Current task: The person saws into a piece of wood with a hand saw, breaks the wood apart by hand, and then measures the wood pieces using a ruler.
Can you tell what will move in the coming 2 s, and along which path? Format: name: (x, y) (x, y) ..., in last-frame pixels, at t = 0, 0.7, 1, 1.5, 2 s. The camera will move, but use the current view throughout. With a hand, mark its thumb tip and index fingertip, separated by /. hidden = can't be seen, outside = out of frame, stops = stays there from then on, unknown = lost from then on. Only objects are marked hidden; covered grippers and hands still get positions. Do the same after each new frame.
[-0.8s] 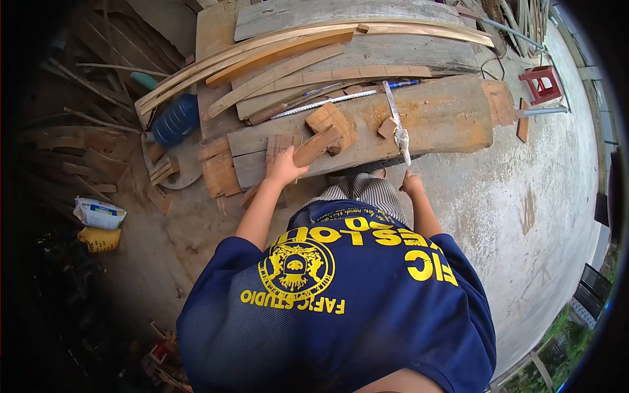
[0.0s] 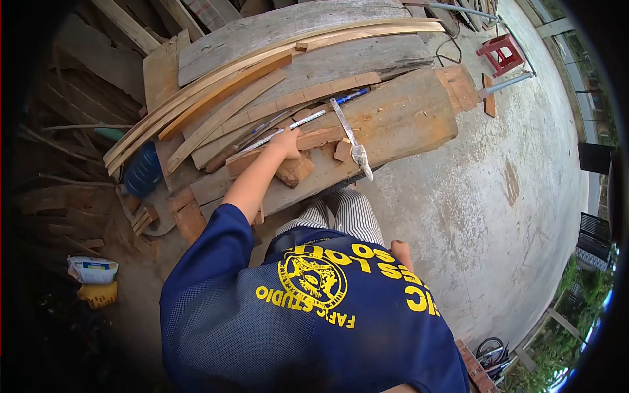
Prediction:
long reddish-brown wood piece: (287, 146) (238, 104) (237, 99) stops
white flexible ruler strip: (283, 131) (283, 131) (270, 141) (289, 121) (238, 227)
left hand: (296, 156)/(297, 133) (265, 99)/(267, 80) (298, 122)/(298, 117) (292, 116)/(294, 112) (242, 209)/(242, 215)
right hand: (393, 240)/(391, 240) (366, 103)/(363, 101) (350, 98)/(350, 92) (348, 101)/(351, 94) (347, 95)/(350, 91)

